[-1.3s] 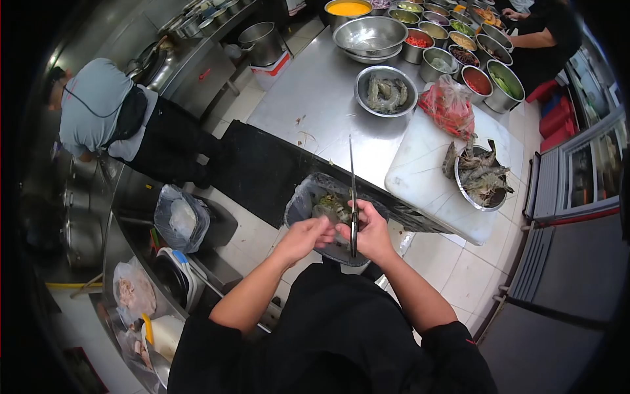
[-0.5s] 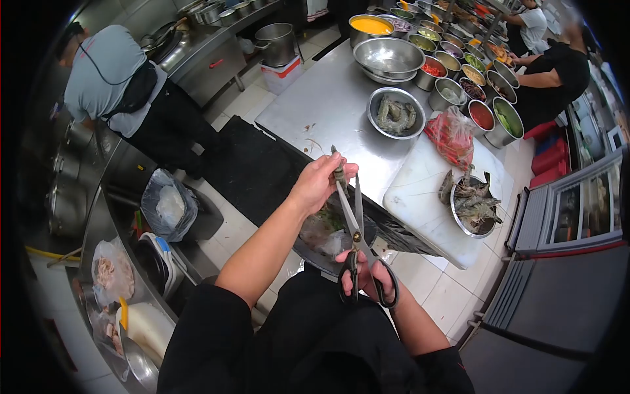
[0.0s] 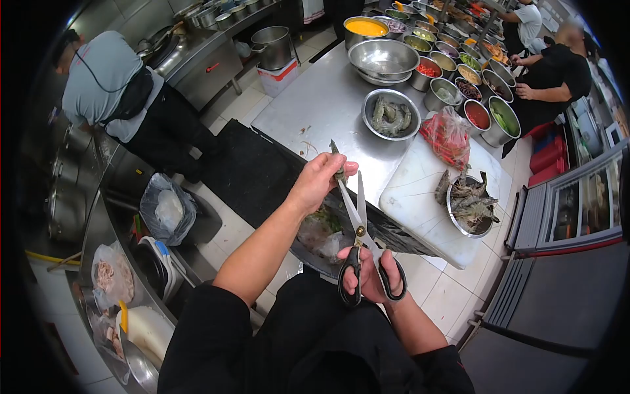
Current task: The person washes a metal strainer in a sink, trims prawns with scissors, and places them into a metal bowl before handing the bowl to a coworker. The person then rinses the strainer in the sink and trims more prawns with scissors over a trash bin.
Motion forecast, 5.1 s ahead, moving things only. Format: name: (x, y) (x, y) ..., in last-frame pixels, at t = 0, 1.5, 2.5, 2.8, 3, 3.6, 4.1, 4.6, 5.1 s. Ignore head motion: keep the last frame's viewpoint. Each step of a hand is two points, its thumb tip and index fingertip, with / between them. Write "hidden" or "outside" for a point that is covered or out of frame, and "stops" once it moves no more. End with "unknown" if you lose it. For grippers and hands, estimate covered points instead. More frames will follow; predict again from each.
black-handled kitchen scissors: (361, 234) (354, 229) (369, 228) (395, 241) (404, 244) (416, 255) (464, 270) (469, 277) (466, 281)
raw grey prawn: (339, 167) (339, 160) (361, 158) (398, 93) (406, 109) hidden hidden hidden hidden
raw grey prawn: (442, 186) (442, 186) (442, 186) (442, 186) (442, 186) (442, 186) (423, 174) (411, 164) (411, 164)
left hand: (339, 156)/(347, 161) (337, 138)/(347, 158) (361, 138)/(363, 158) (408, 76)/(399, 95) (412, 108)/(398, 104) (430, 167)/(429, 162) (423, 175)/(422, 163) (478, 216)/(479, 197) (476, 192)/(477, 175)
right hand: (390, 250)/(342, 253) (342, 252)/(344, 240) (358, 258)/(361, 245) (383, 261)/(384, 252) (392, 260)/(393, 254) (402, 277)/(409, 263) (440, 284)/(448, 273) (449, 286)/(456, 274) (449, 288)/(455, 277)

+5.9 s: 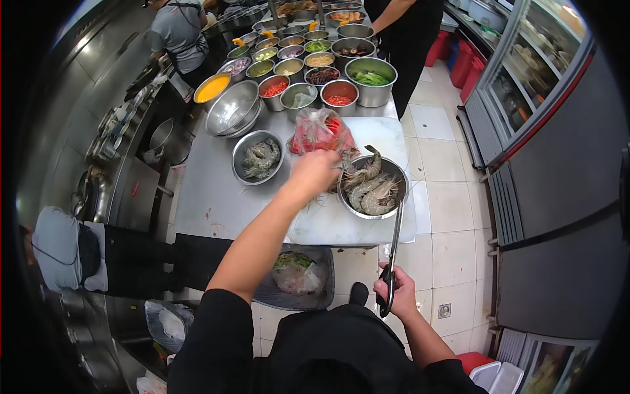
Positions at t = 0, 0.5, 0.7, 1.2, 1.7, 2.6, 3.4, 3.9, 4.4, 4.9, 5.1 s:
black-handled kitchen scissors: (393, 261) (408, 252) (369, 241) (283, 246) (262, 276) (272, 299) (285, 299) (258, 286) (244, 285) (237, 299) (235, 299)
raw grey prawn: hidden (366, 166) (314, 216) (257, 270) (247, 286) (253, 295) (244, 289) (259, 304) (248, 293) (208, 261) (207, 257)
raw grey prawn: (342, 177) (329, 183) (324, 185) stops
raw grey prawn: (343, 164) (335, 172) stops
left hand: (340, 178)/(334, 165) (357, 179)/(353, 171) (299, 239)/(304, 224) (248, 291)/(255, 286) (234, 277)/(239, 279) (243, 279)/(254, 286) (251, 292)/(243, 291) (262, 315)/(258, 303) (238, 281)/(251, 280) (198, 252)/(210, 251) (197, 249)/(209, 247)
right hand: (373, 284)/(380, 266) (381, 271)/(392, 251) (341, 261)/(353, 238) (261, 270)/(273, 252) (254, 297)/(260, 276) (272, 317)/(274, 303) (283, 314)/(288, 306) (263, 313)/(261, 293) (255, 301)/(251, 279) (253, 307)/(240, 316) (253, 303)/(239, 319)

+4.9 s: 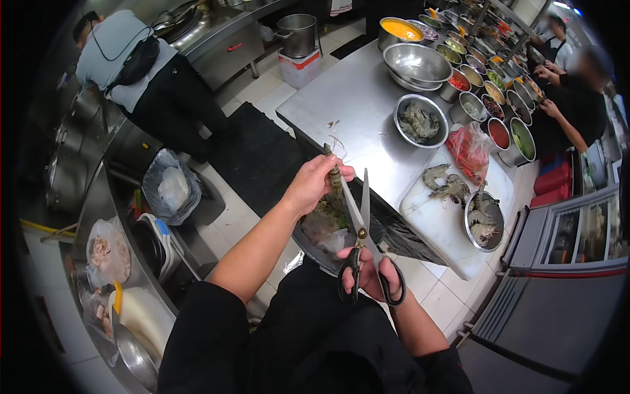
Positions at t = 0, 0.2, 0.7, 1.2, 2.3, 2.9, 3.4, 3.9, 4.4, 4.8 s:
black-handled kitchen scissors: (362, 236) (362, 236) (358, 235) (356, 238) (363, 232) (367, 232) (367, 236) (412, 255) (430, 266) (404, 256)
raw grey prawn: (432, 176) (432, 176) (432, 176) (432, 176) (432, 176) (432, 176) (432, 176) (432, 176) (439, 170) (344, 157)
raw grey prawn: (334, 172) (337, 168) (339, 162) (345, 175) (346, 172) (351, 175) (351, 183) (404, 143) hidden hidden
left hand: (332, 156)/(342, 164) (335, 153)/(345, 160) (344, 144)/(347, 159) (347, 149)/(351, 168) (344, 146)/(354, 167) (351, 157)/(356, 174) (351, 161)/(357, 179) (420, 120)/(413, 137) (435, 177)/(430, 166) (352, 164)/(351, 166)
right hand: (389, 258)/(340, 253) (392, 254)/(339, 256) (372, 259)/(341, 253) (347, 255)/(342, 246) (354, 255)/(350, 247) (358, 243)/(352, 242) (359, 252)/(354, 246) (405, 272)/(395, 260) (424, 279)/(414, 267) (390, 282)/(394, 261)

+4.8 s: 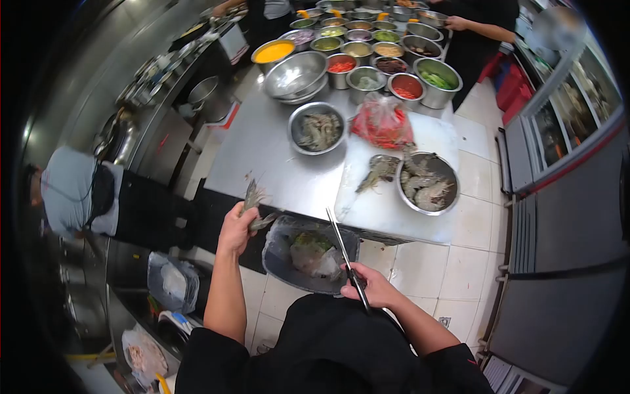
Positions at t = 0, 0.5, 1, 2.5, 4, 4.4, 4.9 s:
black-handled kitchen scissors: (348, 262) (290, 276) (299, 269) (300, 271) (297, 266) (296, 261) (300, 265)
raw grey prawn: (252, 205) (257, 250) (255, 250) (264, 254) (266, 212) (265, 207) (263, 205)
left hand: (259, 208)/(261, 209) (252, 243)/(259, 249) (252, 247)/(257, 253) (261, 261)/(257, 253) (253, 195)/(269, 199) (256, 191)/(270, 194) (260, 185)/(270, 198)
right hand: (342, 293)/(343, 270) (289, 299)/(289, 280) (291, 291)/(296, 274) (298, 287)/(301, 282) (315, 285)/(289, 285) (324, 268)/(287, 283) (298, 292)/(298, 277)

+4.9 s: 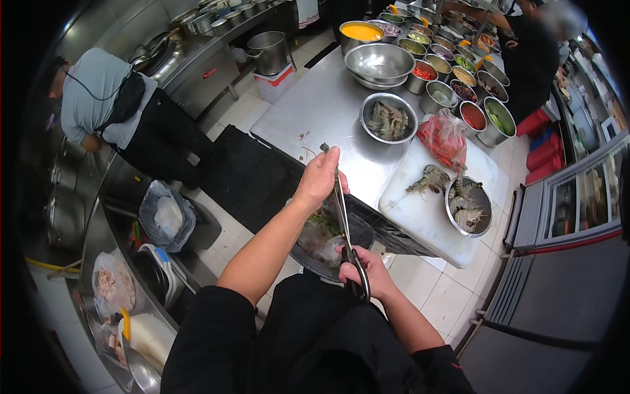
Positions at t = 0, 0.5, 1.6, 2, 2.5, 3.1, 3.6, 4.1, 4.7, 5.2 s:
black-handled kitchen scissors: (348, 241) (348, 239) (353, 235) (359, 234) (385, 247) (413, 260) (373, 255) (299, 251) (322, 257) (329, 252)
raw grey prawn: (332, 169) (333, 175) (341, 176) (344, 172) (374, 131) hidden hidden hidden hidden hidden
raw grey prawn: (427, 180) (427, 180) (427, 180) (427, 180) (427, 180) (431, 183) (280, 197) (281, 232) (277, 220) (284, 212)
left hand: (337, 148)/(339, 165) (331, 153)/(340, 170) (334, 153)/(346, 171) (336, 152)/(349, 167) (381, 106)/(381, 124) (423, 183)/(427, 183) (283, 191)/(289, 197) (277, 213)/(287, 228) (282, 212)/(281, 226) (286, 220)/(277, 224)
right hand: (339, 268)/(337, 253) (336, 262)/(339, 248) (340, 253)/(344, 244) (351, 253)/(348, 243) (372, 273)/(375, 252) (401, 277)/(402, 265) (361, 283)/(364, 259) (296, 278)/(297, 256) (317, 279)/(315, 262) (324, 275)/(324, 258)

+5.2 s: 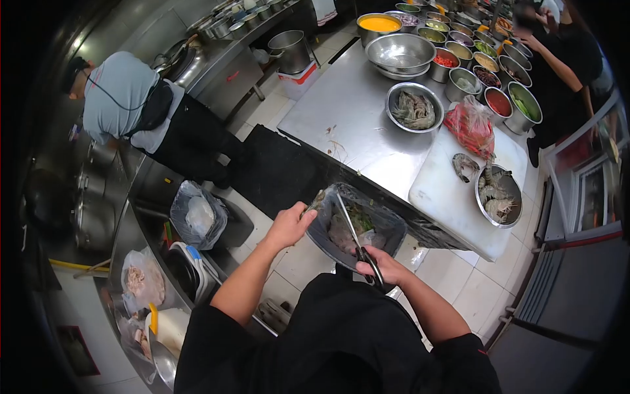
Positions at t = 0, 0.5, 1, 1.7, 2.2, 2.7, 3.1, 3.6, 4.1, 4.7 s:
black-handled kitchen scissors: (358, 244) (367, 236) (392, 207) (404, 231) (394, 238) (387, 239) (386, 232) (391, 227) (391, 226) (392, 222)
raw grey prawn: (313, 205) (332, 216) (364, 221) (366, 175) (371, 160) (369, 167) (372, 179) (374, 170) (371, 164) (374, 169)
left hand: (315, 213)/(306, 217) (330, 227)/(320, 222) (365, 237)/(359, 222) (358, 151)/(371, 162) (367, 141)/(378, 154) (370, 146)/(374, 160) (372, 153)/(378, 167) (370, 145)/(379, 162) (366, 139)/(377, 157) (370, 148)/(381, 164)
right hand: (353, 268)/(354, 251) (359, 262)/(364, 247) (371, 234)/(382, 214) (395, 259)/(385, 238) (417, 257)/(372, 256) (380, 264)/(373, 254) (375, 254)/(375, 249) (381, 248)/(379, 243) (383, 246)/(378, 242) (380, 242)/(381, 240)

